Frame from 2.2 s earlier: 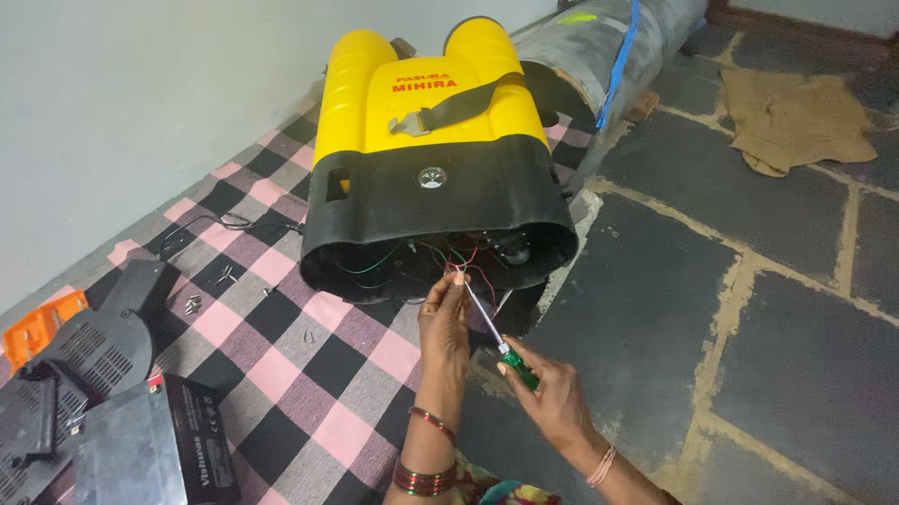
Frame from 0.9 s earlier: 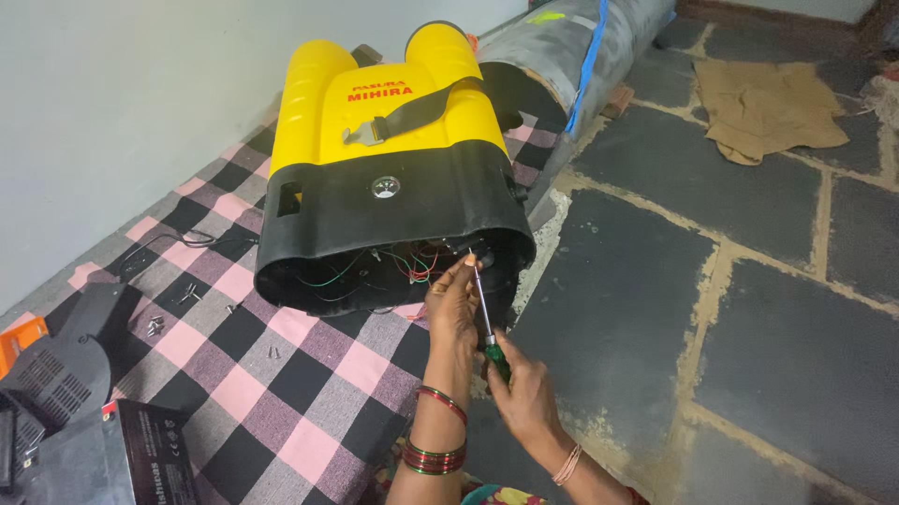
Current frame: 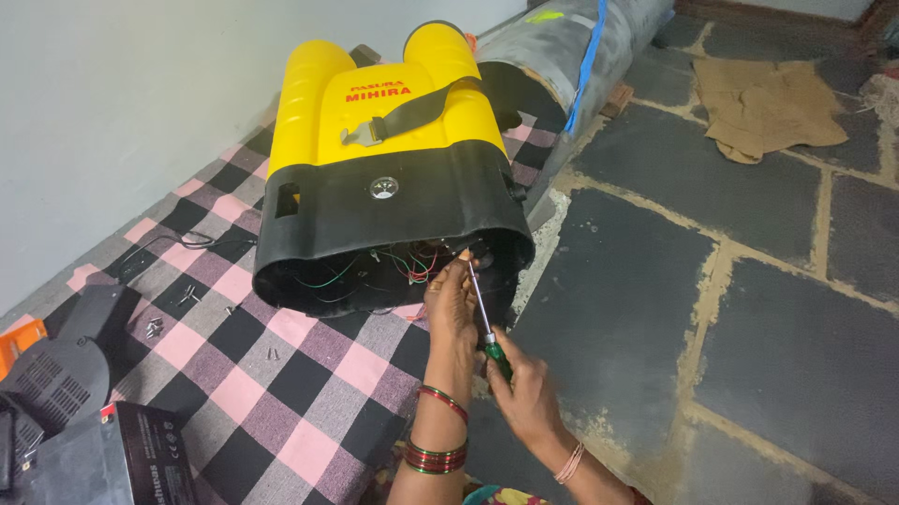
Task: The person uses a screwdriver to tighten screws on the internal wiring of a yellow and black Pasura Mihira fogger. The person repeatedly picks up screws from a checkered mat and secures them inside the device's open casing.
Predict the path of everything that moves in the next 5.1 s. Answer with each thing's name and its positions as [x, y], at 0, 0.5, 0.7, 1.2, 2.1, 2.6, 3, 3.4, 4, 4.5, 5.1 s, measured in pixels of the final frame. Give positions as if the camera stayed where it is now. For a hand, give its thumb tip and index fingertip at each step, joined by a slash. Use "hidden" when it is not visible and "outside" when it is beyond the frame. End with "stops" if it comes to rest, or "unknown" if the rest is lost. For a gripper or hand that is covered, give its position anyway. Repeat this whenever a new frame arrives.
left hand: [461, 257]/[467, 257] [463, 257]/[470, 255] [463, 258]/[471, 254] [468, 255]/[477, 252] [463, 263]/[477, 254] [486, 308]/[489, 306] [478, 310]/[501, 309] [492, 305]/[489, 310] [494, 306]/[490, 312] [483, 308]/[497, 309] [486, 301]/[504, 302]
right hand: [491, 362]/[496, 329] [491, 360]/[494, 328] [489, 357]/[491, 325] [489, 351]/[493, 328] [501, 345]/[482, 341] [497, 349]/[492, 335] [506, 341]/[482, 344] [492, 350]/[494, 343] [491, 350]/[493, 339] [509, 336]/[485, 346] [511, 336]/[498, 348]

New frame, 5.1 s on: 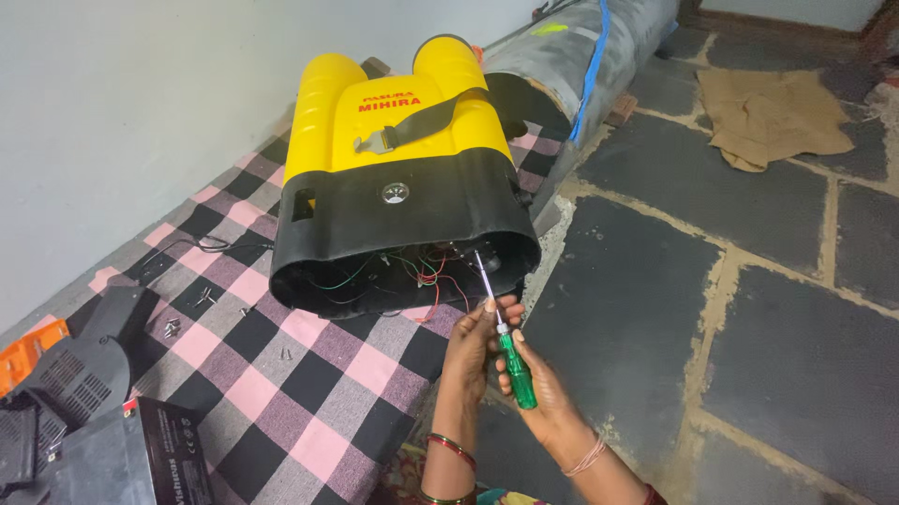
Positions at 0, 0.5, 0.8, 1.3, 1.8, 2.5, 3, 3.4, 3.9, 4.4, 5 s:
green-handled screwdriver: [503, 330] [500, 331] [500, 329] [502, 328] [507, 328] [507, 327] [510, 327] [510, 327] [508, 326] [518, 335] [532, 363]
left hand: [492, 303]/[509, 304] [486, 299]/[498, 308] [490, 305]/[497, 305] [477, 276]/[445, 249] [475, 265]/[454, 252] [474, 265]/[453, 247] [477, 265]/[455, 250] [481, 264]/[456, 245] [475, 267]/[454, 253] [483, 266]/[454, 246] [482, 266]/[453, 245]
right hand: [516, 337]/[503, 350] [511, 343]/[500, 353] [507, 345]/[500, 342] [507, 345]/[498, 349] [505, 352]/[503, 340] [515, 345]/[507, 343] [517, 347]/[514, 343] [508, 350]/[514, 339] [509, 349]/[510, 339] [517, 349]/[511, 355] [532, 371]/[517, 369]

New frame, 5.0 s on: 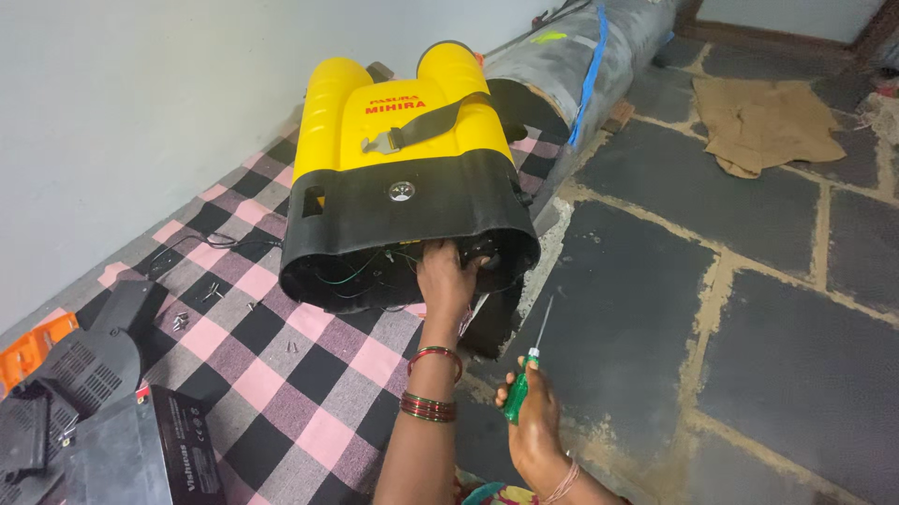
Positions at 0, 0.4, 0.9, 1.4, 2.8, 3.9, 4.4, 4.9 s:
green-handled screwdriver: [532, 356] [501, 346] [500, 329] [502, 324] [506, 325] stops
right hand: [533, 364]/[518, 363] [501, 361]/[491, 363] [498, 347]/[500, 334] [502, 342]/[504, 327] [505, 343]/[509, 326] [527, 331]/[509, 333] [508, 343]/[515, 327] [523, 335]/[513, 332]

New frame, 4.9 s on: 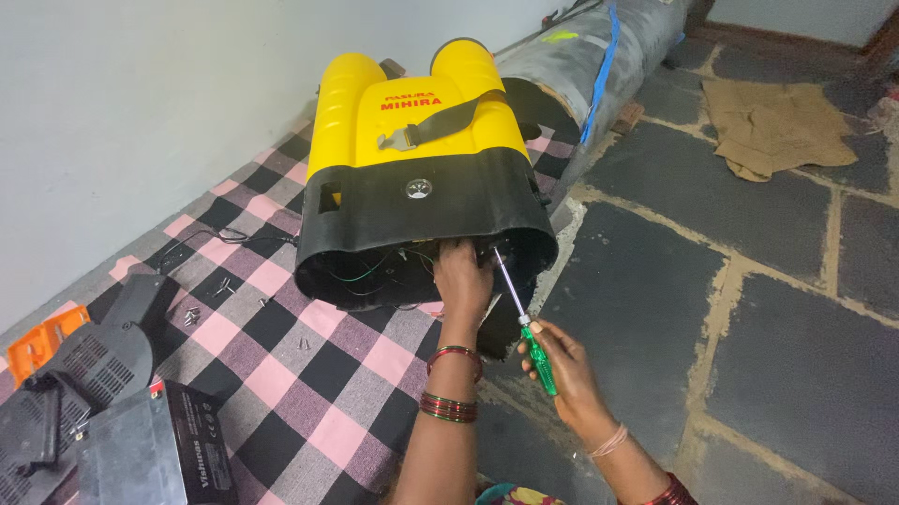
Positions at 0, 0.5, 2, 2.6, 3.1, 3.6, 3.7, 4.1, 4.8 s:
left hand: [495, 261]/[475, 242] [495, 263]/[473, 244] [493, 259]/[474, 238] [494, 258]/[471, 243] [496, 258]/[470, 242] [495, 259]/[475, 240] [495, 258]/[472, 244] [496, 256]/[473, 238] [516, 283]/[521, 288]
right hand: [536, 333]/[525, 330] [536, 342]/[544, 320] [532, 342]/[539, 310] [532, 341]/[537, 312] [538, 333]/[524, 322] [531, 343]/[533, 317] [534, 337]/[528, 317] [537, 329]/[513, 320] [516, 342]/[531, 316]

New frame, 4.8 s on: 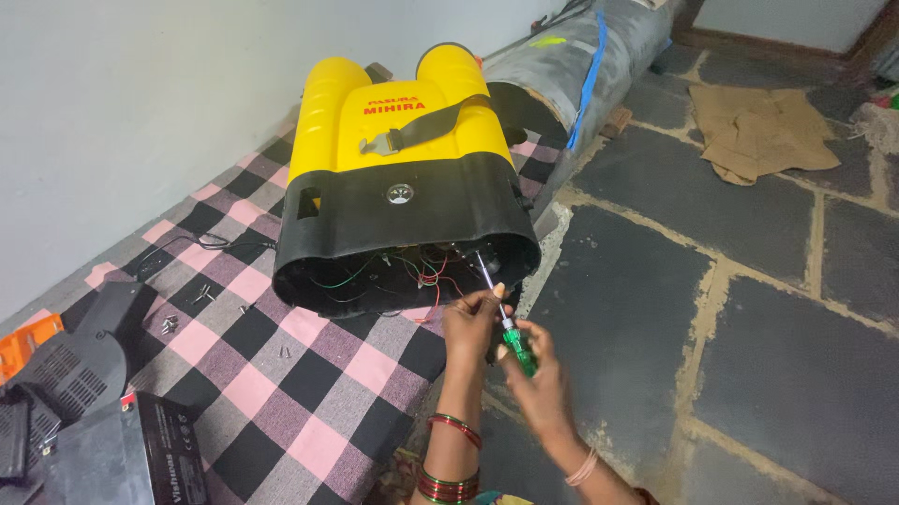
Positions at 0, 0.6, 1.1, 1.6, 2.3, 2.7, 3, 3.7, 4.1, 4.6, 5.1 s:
left hand: [500, 289]/[505, 294] [476, 270]/[453, 235] [479, 261]/[455, 262] [479, 262]/[457, 254] [484, 257]/[454, 260] [483, 257]/[456, 257] [479, 258]/[456, 252] [476, 256]/[455, 241] [479, 260]/[456, 245] stops
right hand: [499, 350]/[516, 323] [513, 352]/[518, 309] [510, 353]/[517, 325] [531, 339]/[506, 326] [523, 346]/[529, 327] [528, 339]/[512, 338] [517, 343]/[516, 331] [521, 341]/[508, 333] [512, 347]/[515, 323] [514, 345]/[520, 320] [519, 337]/[502, 335]

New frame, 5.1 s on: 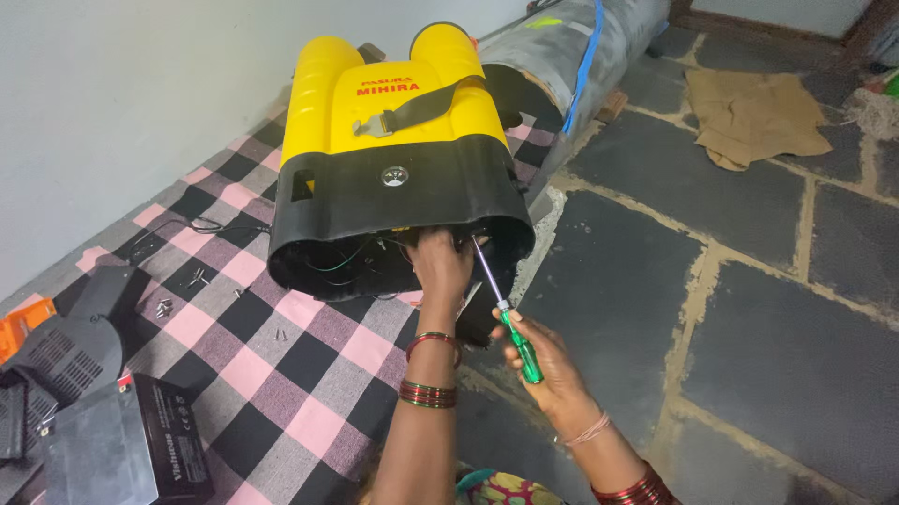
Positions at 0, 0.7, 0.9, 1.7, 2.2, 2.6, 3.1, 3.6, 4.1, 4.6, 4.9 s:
green-handled screwdriver: [504, 307] [508, 302] [507, 305] [505, 319] [486, 335] [453, 352] [461, 348] [460, 348] [462, 350] [438, 362] [425, 370]
small metal screw: [277, 335] [277, 335] [277, 335] [277, 335] [277, 335] [277, 335] [277, 335] [266, 335] [255, 334] [322, 319] [361, 327]
left hand: [475, 240]/[455, 231] [474, 241]/[455, 229] [475, 241]/[454, 231] [480, 239]/[457, 222] [474, 249]/[455, 239] [381, 294]/[381, 277] [261, 328]/[257, 325] [275, 333]/[269, 332] [254, 330]/[250, 331] [328, 323]/[330, 317] [354, 319]/[362, 314]
right hand: [516, 318]/[499, 316] [516, 330]/[518, 308] [521, 320]/[509, 315] [501, 333]/[496, 335] [483, 346]/[481, 334] [460, 375]/[459, 352] [467, 371]/[472, 346] [468, 372]/[472, 349] [466, 373]/[469, 347] [450, 384]/[446, 356] [440, 391]/[435, 365]

